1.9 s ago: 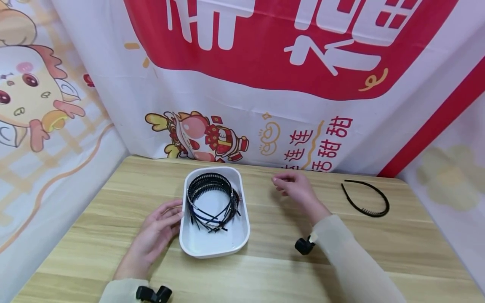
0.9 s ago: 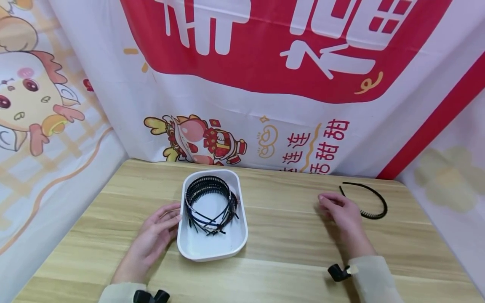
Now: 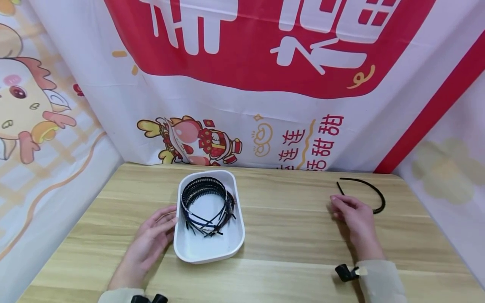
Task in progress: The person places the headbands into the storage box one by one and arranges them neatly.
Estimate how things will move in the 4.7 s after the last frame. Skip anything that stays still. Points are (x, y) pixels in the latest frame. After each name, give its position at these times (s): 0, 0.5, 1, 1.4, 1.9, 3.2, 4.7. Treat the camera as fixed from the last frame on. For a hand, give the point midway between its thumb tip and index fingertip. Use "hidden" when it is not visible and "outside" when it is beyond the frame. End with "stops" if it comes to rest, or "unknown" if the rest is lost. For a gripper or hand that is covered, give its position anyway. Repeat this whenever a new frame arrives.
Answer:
right hand: (328, 195) (341, 200) (348, 204) (350, 204) (351, 203) (367, 211) (370, 210)

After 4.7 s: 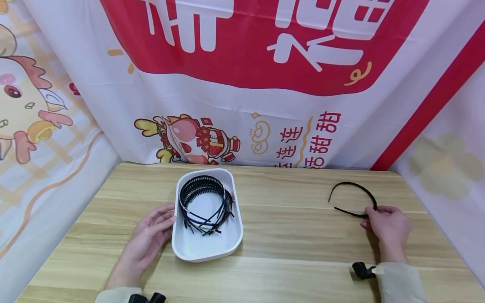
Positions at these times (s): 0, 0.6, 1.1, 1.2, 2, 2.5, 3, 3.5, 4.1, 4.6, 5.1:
black toothed headband: (355, 199) (354, 197) (346, 190) (344, 188) (318, 183) (294, 181) (258, 182) (231, 183) (213, 191) (209, 193) (203, 194)
right hand: (368, 206) (365, 204) (357, 200) (355, 199) (329, 186) (305, 175) (269, 169) (242, 169) (224, 175) (220, 177) (213, 176)

